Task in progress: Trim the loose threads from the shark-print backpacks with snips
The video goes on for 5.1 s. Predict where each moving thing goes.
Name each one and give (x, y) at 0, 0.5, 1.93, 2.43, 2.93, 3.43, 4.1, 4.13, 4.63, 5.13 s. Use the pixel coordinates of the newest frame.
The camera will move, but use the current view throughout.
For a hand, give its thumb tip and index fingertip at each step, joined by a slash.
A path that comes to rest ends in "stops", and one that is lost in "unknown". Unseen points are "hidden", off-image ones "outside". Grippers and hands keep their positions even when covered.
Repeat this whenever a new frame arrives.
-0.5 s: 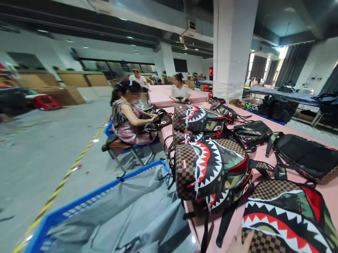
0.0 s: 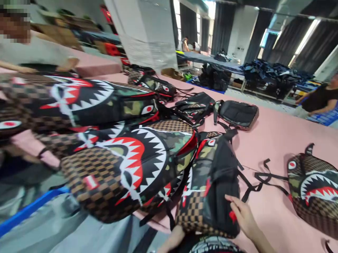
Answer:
shark-print backpack: (210, 186) (230, 184) (237, 183) (238, 184) (232, 186) (230, 188) (227, 188) stops
thread snips with red ribbon: hidden (247, 204) (241, 208) (244, 205) (267, 199) (266, 207) (215, 179) (215, 179) (224, 177) (256, 181)
right hand: (232, 204)/(226, 198) (246, 209)/(241, 200) (240, 210)/(237, 205) (243, 207)/(241, 203) (265, 201)/(267, 201) (261, 207)/(263, 206) (214, 180)/(214, 177) (214, 180)/(214, 177) (222, 176)/(223, 174) (259, 179)/(259, 185)

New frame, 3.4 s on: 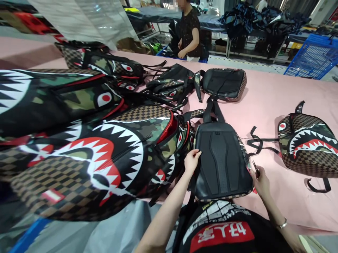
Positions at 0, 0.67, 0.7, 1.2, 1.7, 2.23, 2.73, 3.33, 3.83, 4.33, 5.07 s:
shark-print backpack: (222, 160) (219, 161) (219, 160) (217, 161) (218, 161) (212, 164) stops
thread snips with red ribbon: (256, 169) (206, 156) (205, 156) (215, 152) (247, 149) (241, 157) (235, 135) (235, 134) (233, 133) (232, 135) (235, 140)
left hand: (199, 152)/(199, 152) (196, 151)/(197, 154) (196, 151)/(197, 154) (193, 154)/(194, 159) (190, 183)/(185, 177) (180, 182)/(176, 178) (194, 172)/(191, 166) (227, 139)/(228, 138) (229, 133)/(228, 134) (227, 133)/(227, 135) (189, 133)/(189, 132)
right hand: (252, 170)/(254, 168) (205, 157)/(205, 154) (204, 157)/(205, 154) (212, 152)/(213, 150) (249, 147)/(250, 152) (242, 158)/(243, 162) (233, 136)/(234, 137) (234, 133)/(233, 136) (234, 134)/(233, 135) (234, 137)/(232, 135) (236, 141)/(235, 140)

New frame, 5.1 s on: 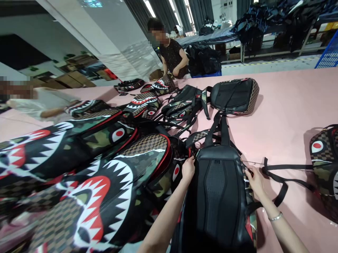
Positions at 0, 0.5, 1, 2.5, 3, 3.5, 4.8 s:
shark-print backpack: (218, 200) (217, 202) (212, 199) hidden (217, 200) (240, 197) (242, 204)
thread snips with red ribbon: (247, 169) (225, 170) (201, 158) (262, 232) (275, 233) (325, 233) (241, 234)
right hand: (247, 171)/(247, 168) (225, 172)/(225, 168) (199, 159)/(202, 157) (262, 236)/(260, 236) (275, 242)/(272, 237) (330, 248)/(317, 231) (235, 236)/(239, 243)

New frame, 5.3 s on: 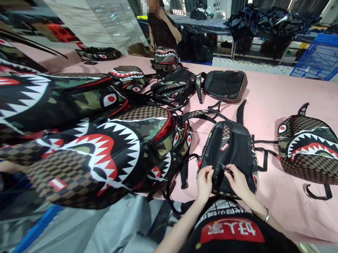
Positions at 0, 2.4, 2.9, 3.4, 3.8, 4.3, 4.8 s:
thread snips with red ribbon: (227, 169) hidden hidden (237, 165) (231, 163) (240, 165) (235, 166)

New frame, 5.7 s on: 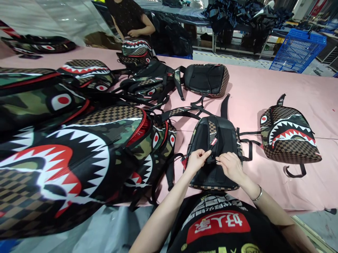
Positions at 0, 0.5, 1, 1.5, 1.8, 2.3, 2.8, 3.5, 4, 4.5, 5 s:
shark-print backpack: (214, 153) (215, 152) (214, 154) (214, 158) (214, 163) (214, 157) (213, 163) (210, 161) stops
thread snips with red ribbon: (217, 161) (224, 158) (218, 151) (218, 152) (212, 148) (216, 146) (213, 138) stops
left hand: (211, 151)/(204, 159) (206, 161)/(206, 162) (194, 173)/(192, 176) (206, 154)/(205, 152) (205, 157)/(203, 154) (210, 162)/(206, 154) (202, 157)/(201, 151) stops
right hand: (218, 162)/(217, 161) (222, 158)/(220, 156) (212, 153)/(217, 156) (214, 154)/(216, 157) (212, 149)/(212, 150) (212, 150)/(215, 151) (216, 140)/(215, 140) (214, 141)/(212, 139) (211, 143)/(211, 141) stops

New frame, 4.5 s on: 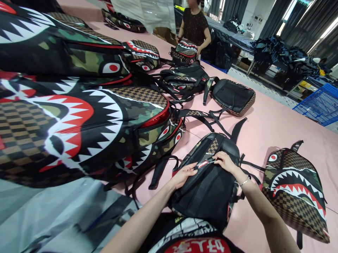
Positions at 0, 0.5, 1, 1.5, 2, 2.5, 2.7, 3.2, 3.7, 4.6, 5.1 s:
thread snips with red ribbon: (215, 159) (216, 158) (212, 159) (209, 162) (217, 160) (214, 167) (214, 167) (214, 166) (231, 161) (210, 179) (210, 178)
right hand: (213, 162)/(213, 160) (214, 161)/(214, 160) (212, 163)/(211, 161) (208, 166)/(208, 165) (214, 162)/(213, 160) (210, 167)/(212, 167) (213, 166)/(214, 168) (212, 166)/(213, 166) (231, 163)/(229, 163) (210, 183)/(211, 178) (209, 180)/(209, 175)

